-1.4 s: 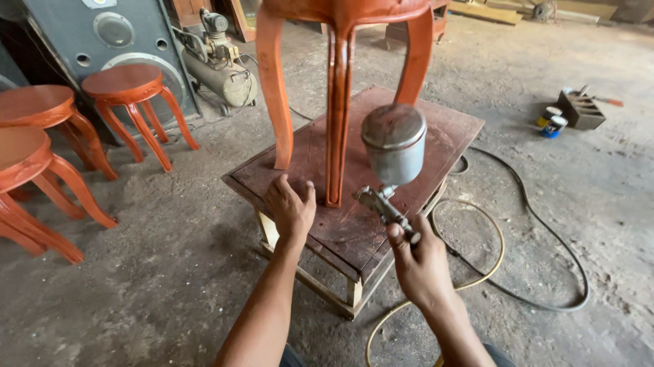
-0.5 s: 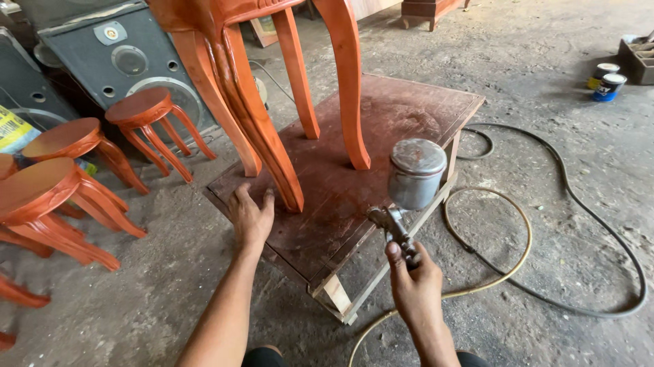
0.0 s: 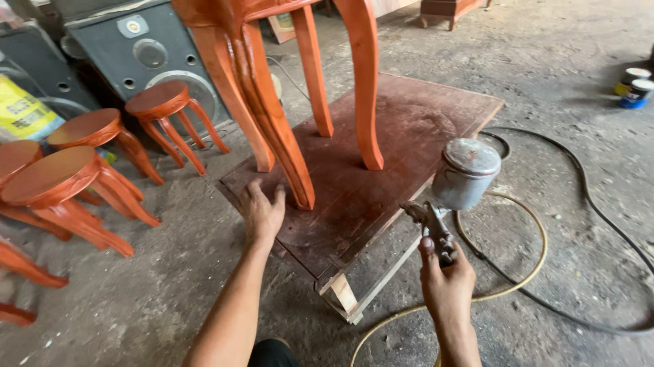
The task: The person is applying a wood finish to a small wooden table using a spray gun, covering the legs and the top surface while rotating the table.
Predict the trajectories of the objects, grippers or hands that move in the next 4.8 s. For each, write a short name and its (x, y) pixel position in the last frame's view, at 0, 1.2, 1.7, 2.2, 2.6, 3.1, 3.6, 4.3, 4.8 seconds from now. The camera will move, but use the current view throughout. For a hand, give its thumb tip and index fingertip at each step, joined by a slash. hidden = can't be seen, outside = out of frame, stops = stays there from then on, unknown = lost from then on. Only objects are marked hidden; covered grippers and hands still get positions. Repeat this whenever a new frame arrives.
orange wooden table with curved legs: (276, 76) (286, 63) (283, 69) (283, 69) (280, 67) (323, 53) (323, 50) (255, 62) (255, 62)
metal spray gun with paint cup: (450, 206) (434, 248) (429, 243) (422, 244) (426, 242) (425, 239) (426, 239) (359, 183) (315, 191)
left hand: (282, 188)/(259, 181) (259, 141)/(255, 131) (246, 163)/(231, 154) (296, 200)/(284, 185) (309, 204)/(293, 184) (351, 188)/(338, 169) (366, 181)/(365, 165) (275, 185)/(256, 171) (271, 185)/(257, 174)
right hand: (426, 243)/(426, 250) (414, 296)/(416, 289) (408, 289)/(411, 284) (404, 289)/(410, 285) (406, 286)/(412, 282) (404, 282)/(407, 279) (402, 279)/(407, 282) (349, 240)/(355, 243) (311, 235)/(338, 242)

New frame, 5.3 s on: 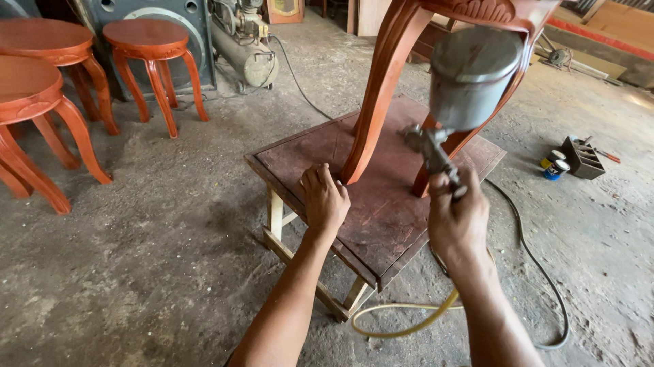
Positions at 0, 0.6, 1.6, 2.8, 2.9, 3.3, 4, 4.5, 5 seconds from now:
metal spray gun with paint cup: (455, 120) (474, 84) (399, 173) (423, 141) (413, 156) (388, 184) (464, 93) (490, 66) (437, 133)
right hand: (441, 173)/(447, 185) (460, 143)/(466, 157) (401, 211)/(413, 213) (422, 182)/(432, 194) (412, 193)/(424, 203) (390, 218)/(404, 222) (453, 143)/(464, 162) (477, 110)/(483, 130) (430, 175)/(443, 188)

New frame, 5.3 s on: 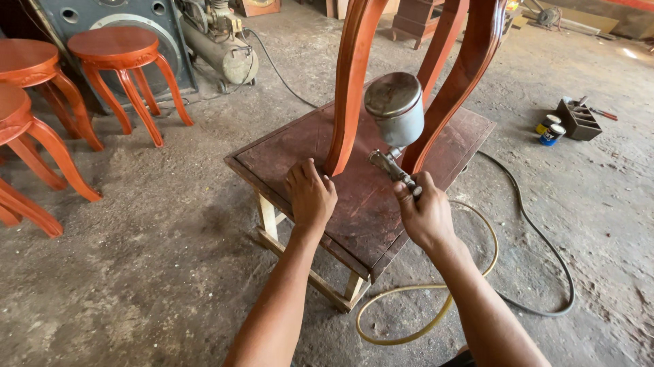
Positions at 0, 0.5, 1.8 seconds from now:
metal spray gun with paint cup: (395, 143) (377, 174) (444, 91)
right hand: (394, 183)/(412, 190) (380, 210)/(397, 212) (429, 145)/(440, 156)

